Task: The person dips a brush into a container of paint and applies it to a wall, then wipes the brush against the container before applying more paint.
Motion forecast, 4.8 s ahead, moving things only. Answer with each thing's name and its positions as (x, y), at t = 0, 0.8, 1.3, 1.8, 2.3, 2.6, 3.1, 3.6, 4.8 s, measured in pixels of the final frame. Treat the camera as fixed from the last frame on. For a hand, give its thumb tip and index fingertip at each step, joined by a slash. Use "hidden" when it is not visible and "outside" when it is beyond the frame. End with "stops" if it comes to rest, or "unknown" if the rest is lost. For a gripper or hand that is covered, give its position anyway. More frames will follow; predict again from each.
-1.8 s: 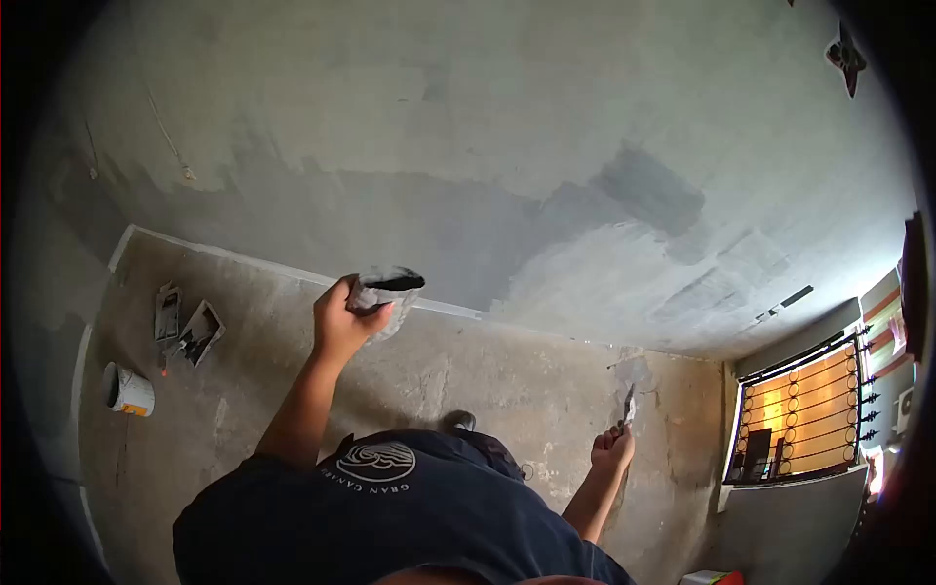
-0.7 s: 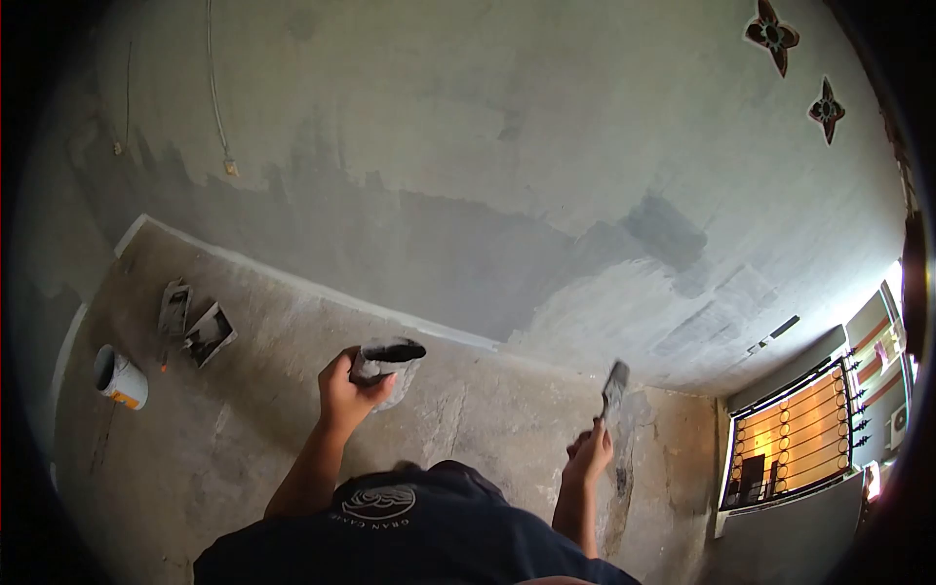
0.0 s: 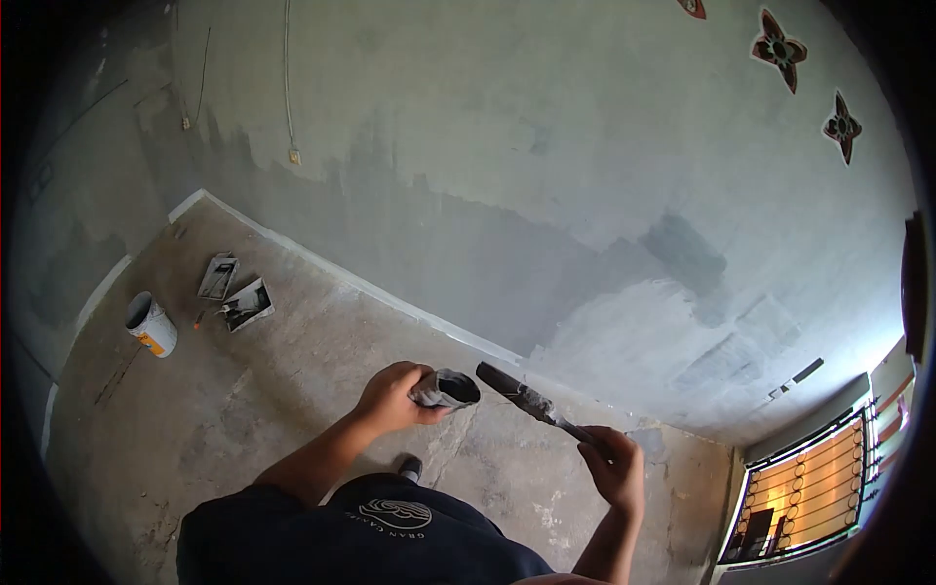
small gray paint container: (445, 390) (520, 496) (538, 504) (498, 515) (451, 527) (386, 519) (263, 506) (269, 520) (240, 513)
paint-covered brush: (541, 408) (571, 503) (588, 513) (539, 524) (493, 544) (415, 547) (272, 533) (268, 549) (232, 547)
left hand: (444, 408)/(431, 374) (513, 511)/(518, 480) (531, 519)/(540, 487) (501, 534)/(495, 502) (456, 543)/(441, 514) (390, 534)/(371, 504) (272, 525)/(252, 488) (274, 531)/(256, 505) (247, 526)/(227, 496)
right hand: (583, 442)/(587, 429) (596, 513)/(604, 501) (604, 519)/(602, 508) (550, 530)/(552, 516) (508, 551)/(508, 539) (425, 552)/(427, 541) (278, 541)/(284, 530) (269, 556)/(279, 549) (234, 553)/(246, 547)

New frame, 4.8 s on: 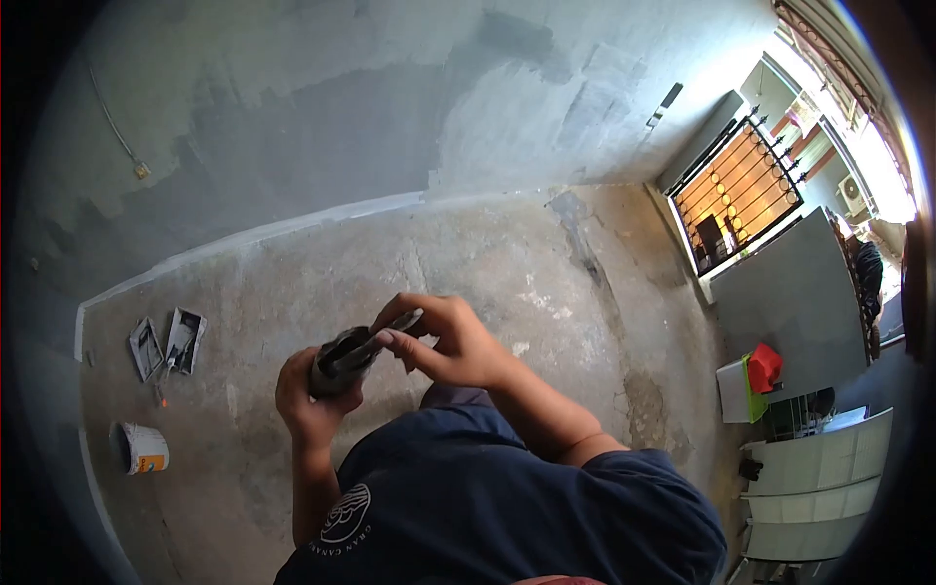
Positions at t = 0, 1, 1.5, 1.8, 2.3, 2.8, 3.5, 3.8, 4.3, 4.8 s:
small gray paint container: (341, 364) (339, 383) (377, 362) (408, 332) (476, 260) (502, 249) (500, 235) (521, 218) (541, 204) (572, 204)
paint-covered brush: (371, 344) (372, 373) (405, 357) (448, 320) (513, 242) (538, 222) (536, 202) (552, 190) (580, 183) (621, 188)
left hand: (355, 377)/(317, 354) (357, 390)/(318, 369) (387, 377)/(354, 345) (415, 352)/(387, 316) (485, 284)/(459, 244) (513, 263)/(486, 241) (510, 248)/(485, 227) (529, 232)/(507, 211) (545, 224)/(528, 192) (573, 225)/(567, 189)
right hand: (380, 342)/(383, 330) (376, 376)/(377, 360) (421, 357)/(416, 345) (465, 319)/(462, 308) (531, 243)/(527, 234) (548, 216)/(543, 213) (546, 193)/(540, 192) (564, 181)/(559, 182) (589, 179)/(586, 180) (627, 186)/(623, 184)

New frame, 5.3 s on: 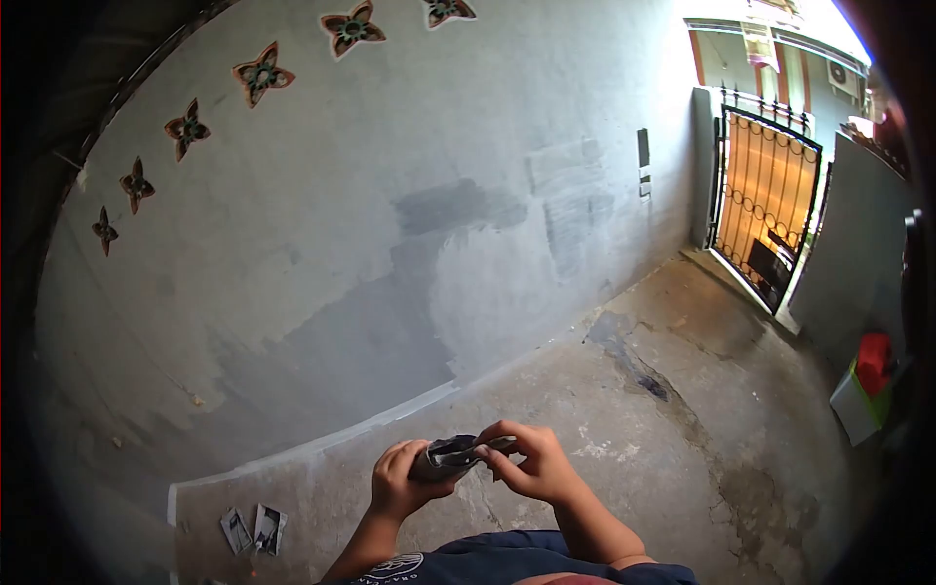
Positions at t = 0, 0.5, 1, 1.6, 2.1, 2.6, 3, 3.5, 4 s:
small gray paint container: (443, 459) (479, 467) (464, 481) (368, 508) (302, 542) (279, 559) (268, 565) (255, 562) (284, 550)
paint-covered brush: (468, 455) (510, 472) (491, 487) (372, 509) (287, 544) (264, 572) (244, 580) (234, 569) (287, 534)
left hand: (454, 479)/(425, 447) (488, 486)/(464, 453) (474, 499)/(448, 467) (384, 524)/(348, 496) (314, 556)/(283, 532) (287, 573)/(265, 548) (274, 579)/(257, 554) (264, 574)/(245, 552) (299, 573)/(273, 536)
right hand: (482, 452)/(484, 445) (523, 474)/(526, 466) (507, 485)/(511, 478) (384, 506)/(386, 501) (295, 545)/(295, 539) (278, 582)/(271, 574) outside outside/(243, 578) (290, 498)/(298, 503)

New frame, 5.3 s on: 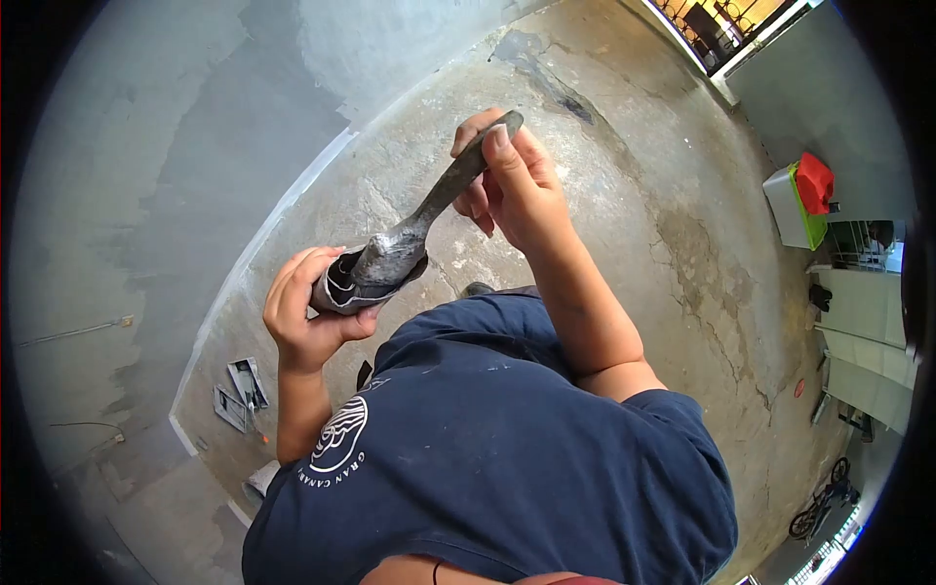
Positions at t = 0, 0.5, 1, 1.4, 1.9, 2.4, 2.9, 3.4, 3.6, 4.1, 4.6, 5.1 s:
small gray paint container: (355, 285) (359, 270) (350, 251) (328, 262) (282, 239) (218, 256) (168, 187) (187, 82) (198, 61) (212, 35) (216, 27) (204, 38)
paint-covered brush: (418, 224) (424, 199) (399, 171) (377, 165) (387, 86) (368, 113) (329, 54) outside outside (250, 11) outside outside
left hand: (390, 314)/(329, 263) (387, 282)/(332, 243) (375, 262)/(318, 231) (346, 269)/(294, 247) (293, 248)/(255, 244) (222, 258)/(203, 260) (170, 189)/(159, 192) (188, 80)/(178, 88) (199, 59)/(188, 69) (212, 33)/(203, 42) (215, 27)/(206, 33) (203, 37)/(195, 44)
right hand: (493, 132)/(451, 158) (496, 100)/(453, 128) (455, 73)/(426, 108) (444, 68)/(417, 91) (479, 78)/(471, 96) (390, 121)/(384, 127) (334, 75)/(336, 75) outside outside (269, 15)/(265, 9) (281, 3)/outside (282, 2)/outside

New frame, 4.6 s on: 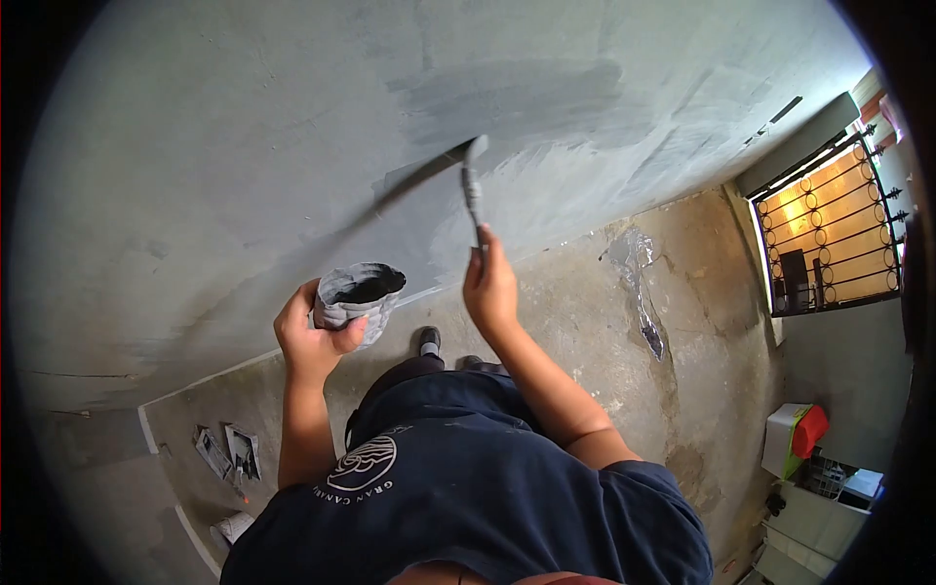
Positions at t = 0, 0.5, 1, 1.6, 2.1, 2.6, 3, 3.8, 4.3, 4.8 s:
small gray paint container: (358, 298) (325, 295) (327, 291) (338, 295) (344, 311) (376, 339) (387, 350) (345, 344) (319, 315) (294, 285)
paint-covered brush: (472, 193) (454, 207) (499, 195) (559, 185) (506, 200) (540, 185) (567, 181) (530, 190) (502, 208) (525, 199)
left hand: (361, 313)/(330, 283) (327, 308)/(300, 281) (331, 305)/(304, 275) (346, 315)/(313, 281) (353, 324)/(318, 292) (384, 354)/(343, 317) (395, 367)/(352, 330) (351, 363)/(317, 327) (317, 332)/(297, 297) (291, 301)/(279, 267)
right hand: (477, 254)/(486, 228) (478, 254)/(480, 236) (502, 244)/(509, 225) (568, 225)/(571, 214) (524, 239)/(528, 223) (548, 223)/(553, 211) (578, 215)/(581, 205) (547, 223)/(548, 214) (508, 240)/(514, 231) (525, 233)/(531, 226)

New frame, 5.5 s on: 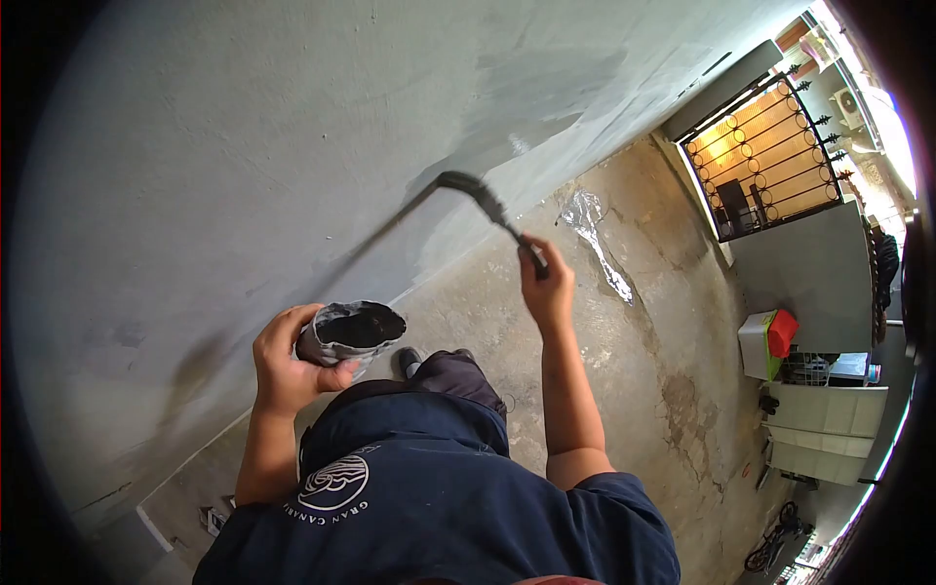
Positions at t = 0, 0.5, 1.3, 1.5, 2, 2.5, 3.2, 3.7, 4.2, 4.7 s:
small gray paint container: (351, 335) (387, 352) (409, 420) (408, 408) (433, 420) (359, 398) (315, 378) (324, 383) (365, 397) (443, 408)
paint-covered brush: (497, 214) (440, 254) (444, 232) (460, 233) (527, 187) (520, 205) (422, 260) (424, 263) (460, 232) (536, 196)
left hand: (360, 359)/(319, 312) (399, 375)/(348, 334) (431, 428)/(365, 402) (428, 423)/(364, 399) (452, 436)/(386, 408) (369, 421)/(319, 385) (317, 402)/(287, 358) (329, 406)/(298, 364) (374, 421)/(329, 384) (459, 431)/(396, 398)
right hand: (522, 253)/(526, 240) (468, 292)/(471, 274) (475, 282)/(474, 256) (491, 278)/(489, 254) (535, 238)/(543, 215) (516, 259)/(528, 238) (446, 310)/(453, 287) (456, 322)/(460, 294) (475, 276)/(479, 256) (542, 236)/(546, 223)

